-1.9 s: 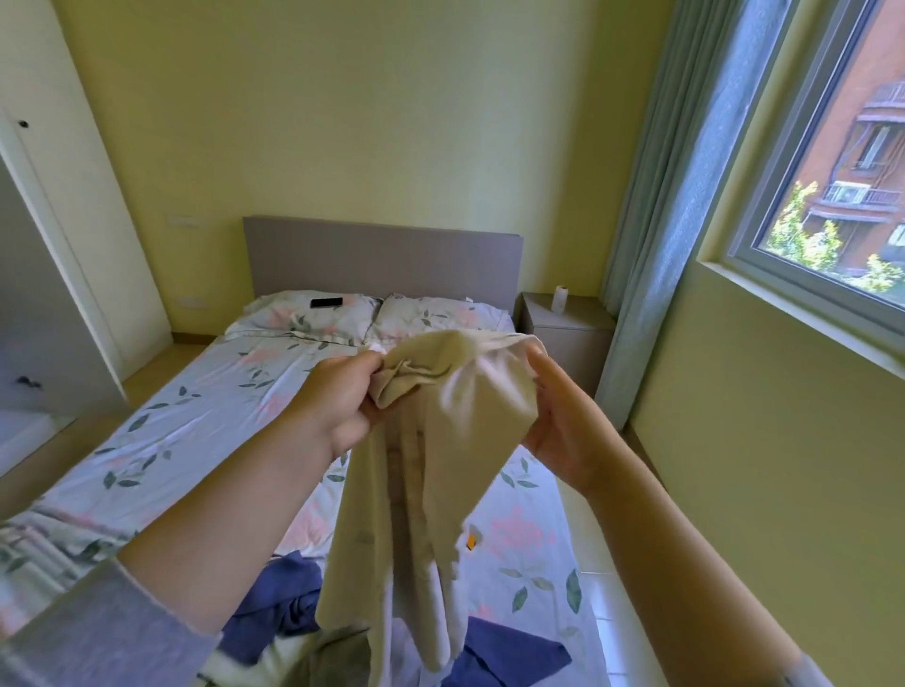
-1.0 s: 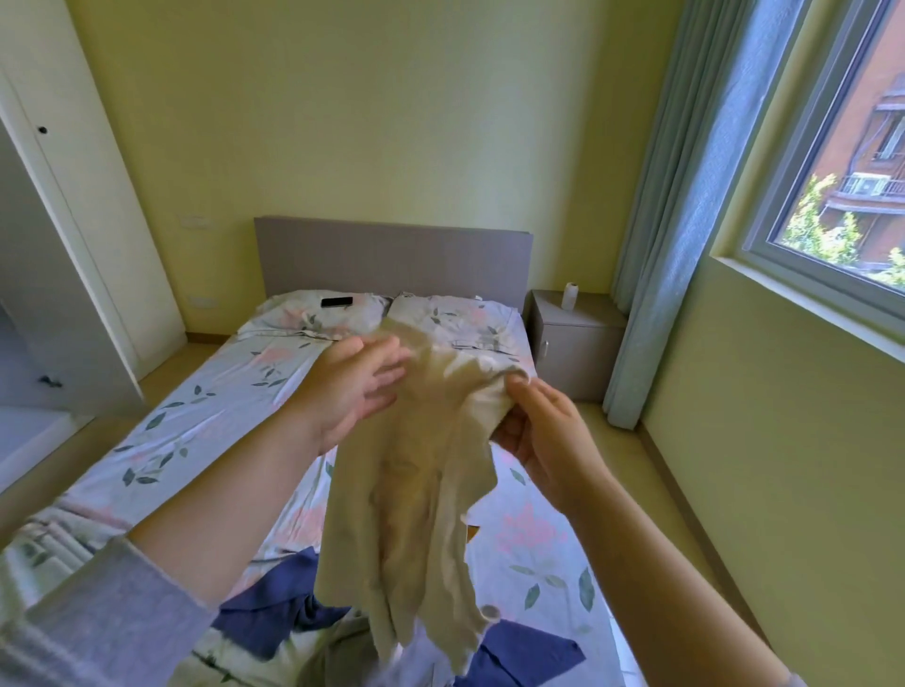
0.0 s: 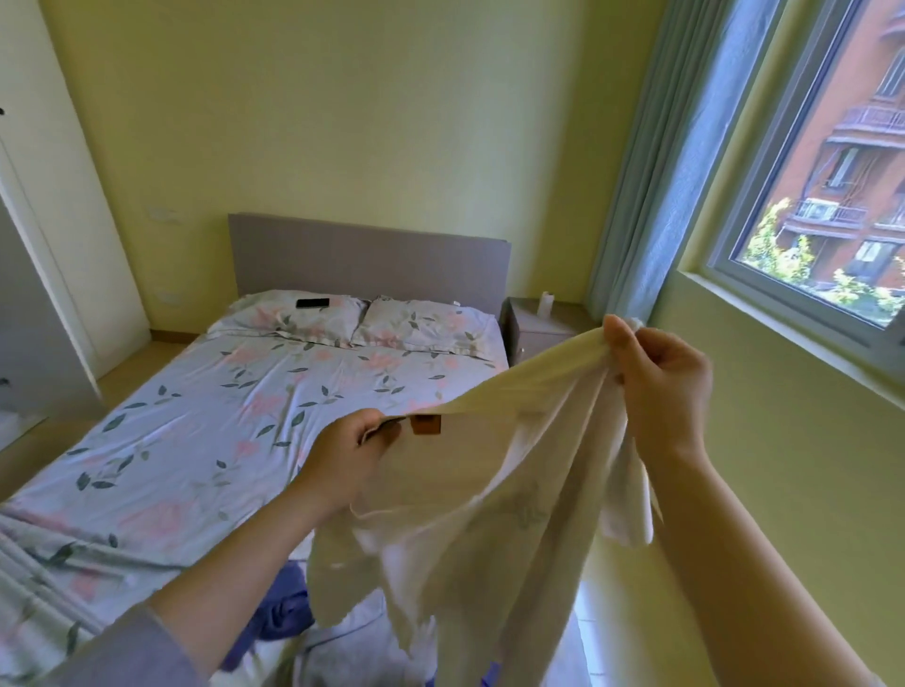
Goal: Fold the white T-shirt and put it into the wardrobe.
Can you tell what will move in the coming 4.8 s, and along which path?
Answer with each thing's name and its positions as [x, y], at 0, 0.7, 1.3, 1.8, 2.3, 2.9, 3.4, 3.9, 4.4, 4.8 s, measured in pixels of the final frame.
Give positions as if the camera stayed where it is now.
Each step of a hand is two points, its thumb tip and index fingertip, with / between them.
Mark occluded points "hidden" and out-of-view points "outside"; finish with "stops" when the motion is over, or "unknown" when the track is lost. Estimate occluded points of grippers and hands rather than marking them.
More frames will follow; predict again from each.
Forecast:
white T-shirt: [488, 503] [472, 562] [529, 551] [591, 580] outside outside outside outside outside outside
left hand: [394, 419]/[376, 451] [397, 373]/[392, 403] [396, 435]/[386, 427] [478, 450]/[444, 466] [439, 508]/[424, 526] outside [383, 658]/[379, 658] [404, 560]/[392, 584] [387, 597]/[386, 586] [340, 677]/[332, 661]
right hand: [613, 318]/[610, 364] [588, 447]/[607, 432] [659, 382]/[655, 408] [725, 385]/[706, 409] [862, 504]/[870, 569] outside [660, 629]/[676, 666] [599, 572]/[602, 586] [540, 605]/[543, 583] [460, 658]/[456, 648]

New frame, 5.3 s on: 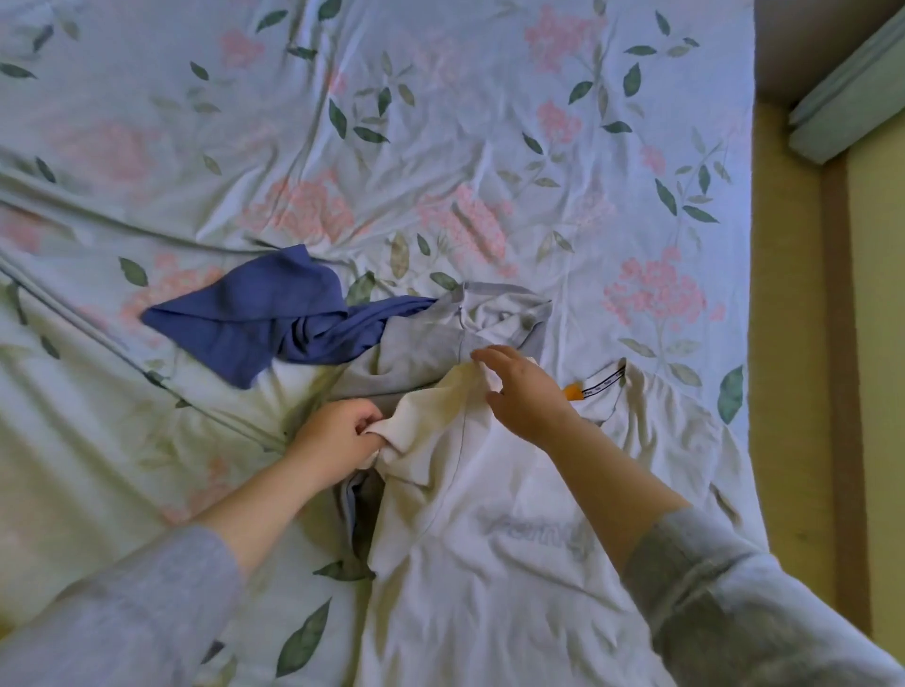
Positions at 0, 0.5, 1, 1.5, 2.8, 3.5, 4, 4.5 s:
white T-shirt: [523, 545] [482, 523] [491, 525] [523, 510] [537, 559] [543, 549] [558, 534] [559, 532]
left hand: [386, 436]/[383, 431] [321, 417]/[305, 385] [286, 406]/[278, 413] [274, 434]/[266, 463] [427, 510]/[432, 493] [404, 549]/[387, 562] [397, 560]/[384, 575] [402, 553]/[399, 542]
right hand: [491, 390]/[472, 354] [461, 337]/[465, 338] [438, 368]/[450, 332] [421, 447]/[414, 426] [547, 506]/[539, 507] [529, 455]/[542, 461] [478, 552]/[485, 532] [532, 595]/[533, 577]

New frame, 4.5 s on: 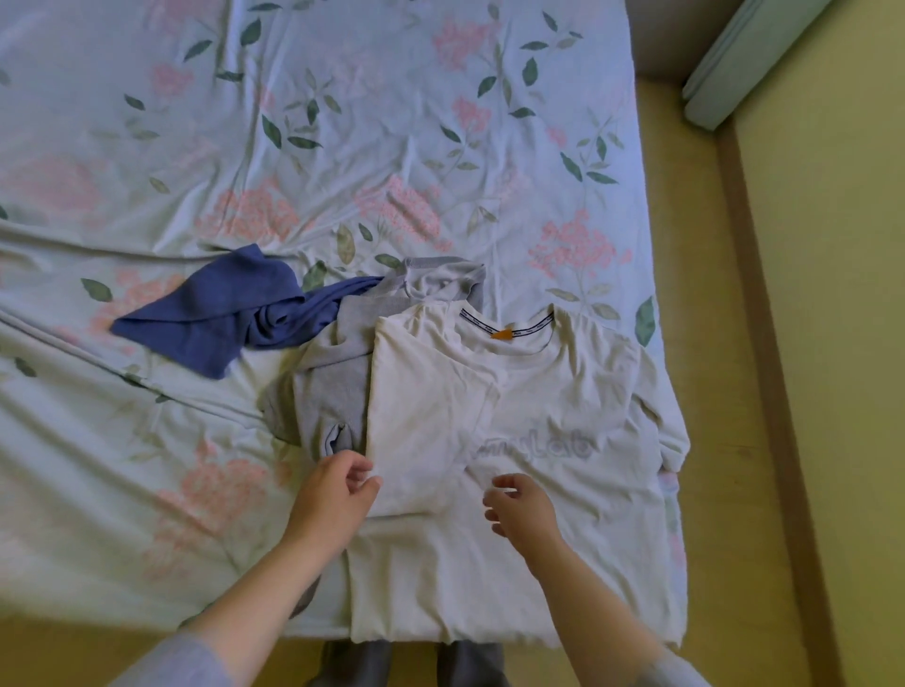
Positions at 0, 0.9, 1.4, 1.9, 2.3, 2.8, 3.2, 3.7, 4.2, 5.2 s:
white T-shirt: [516, 467] [516, 467] [516, 467] [545, 451] [568, 435] [556, 453] [565, 445] [546, 417] [553, 419] [495, 459]
left hand: [377, 478]/[373, 471] [641, 460]/[652, 460] [612, 417]/[617, 411] [629, 349]/[629, 328] [638, 327]/[641, 331] [638, 342]/[633, 337] [636, 343]/[630, 339] [653, 394]/[638, 361] [630, 376]/[645, 373] [634, 442]/[605, 393]
right hand: [492, 496]/[493, 486] [739, 485]/[730, 478] [710, 445]/[707, 450] [675, 416]/[667, 413] [717, 388]/[732, 404] [677, 413]/[657, 425] [712, 402]/[714, 419] [717, 434]/[711, 436] [739, 426]/[738, 405] [672, 503]/[656, 458]

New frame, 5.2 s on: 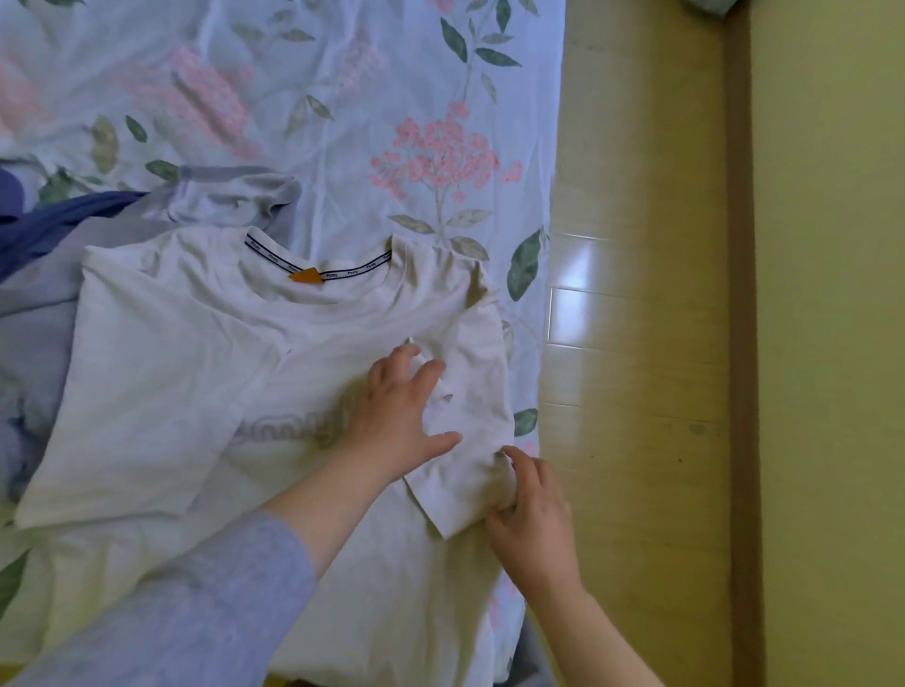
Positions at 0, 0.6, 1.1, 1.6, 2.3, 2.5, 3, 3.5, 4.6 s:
white T-shirt: [276, 446] [303, 464] [274, 448] [275, 438] [287, 442] [273, 434] [290, 430] [290, 435] [285, 428]
left hand: [460, 432]/[437, 362] [339, 365]/[362, 352] [355, 385]/[350, 381] [345, 369]/[351, 380] [399, 481]/[397, 487] [357, 397]/[335, 419] [258, 324]/[259, 224] [230, 329]/[240, 261] [204, 264]/[180, 272]
right hand: [503, 516]/[499, 452] [491, 508]/[495, 462] [520, 515]/[515, 506] [502, 408]/[493, 379] [487, 305]/[486, 298] [484, 307]/[481, 267] [474, 311]/[467, 289] [440, 339]/[444, 284] [441, 314]/[450, 300]

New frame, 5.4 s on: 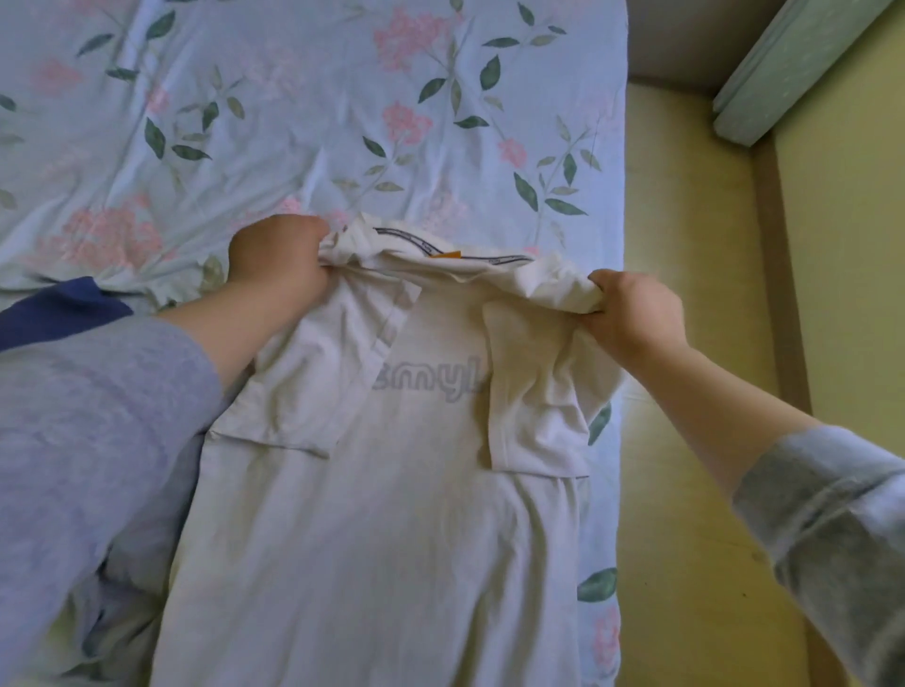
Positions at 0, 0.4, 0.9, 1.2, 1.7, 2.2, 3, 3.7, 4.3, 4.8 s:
white T-shirt: [396, 467] [394, 495] [369, 586] outside outside outside outside outside [321, 665] [341, 660]
left hand: [323, 251]/[318, 252] [326, 325]/[301, 334] [256, 357]/[212, 384] [206, 463]/[171, 497] outside outside outside [196, 522]/[186, 520] [174, 478]/[124, 458] [388, 500]/[386, 470]
right hand: [585, 312]/[594, 309] [579, 357]/[598, 363] [607, 409]/[659, 436] [622, 540]/[681, 602] outside outside outside [339, 605]/[329, 594] [406, 539]/[399, 522] [534, 506]/[536, 533]

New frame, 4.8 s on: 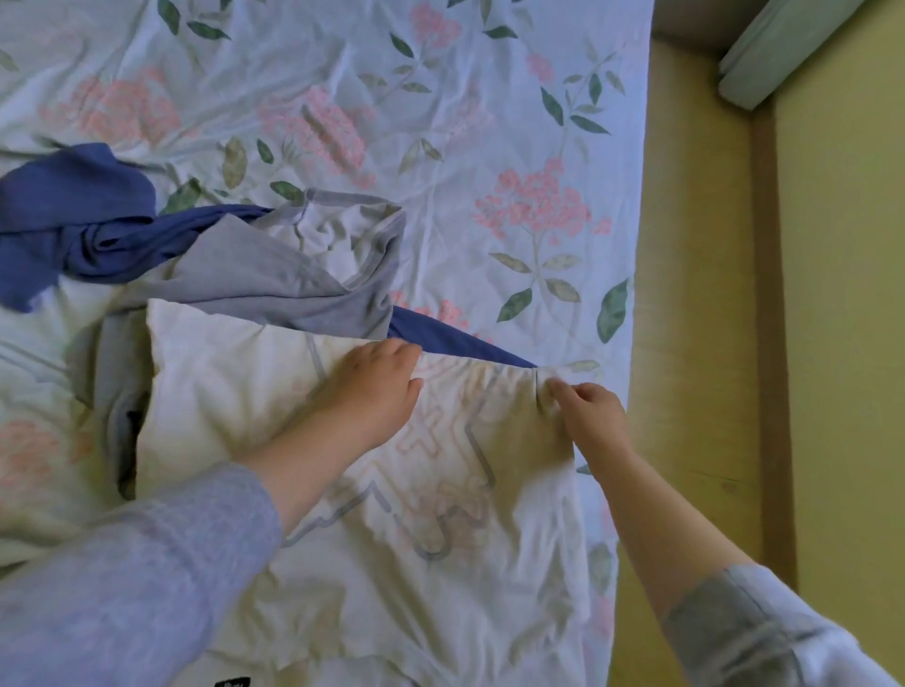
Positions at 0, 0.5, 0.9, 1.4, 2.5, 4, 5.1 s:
white T-shirt: [375, 510] [401, 515] [404, 518] [422, 535] [424, 512] [380, 551] [398, 526]
left hand: [420, 370]/[416, 349] [473, 398]/[456, 345] [508, 386]/[485, 336] [569, 408]/[559, 367] [582, 541]/[579, 466] outside [166, 654]/[156, 630]
right hand: [556, 384]/[558, 407] [630, 386]/[642, 414] [573, 428]/[569, 436] [605, 496]/[553, 525] [618, 671]/outside outside [296, 614]/[303, 624]

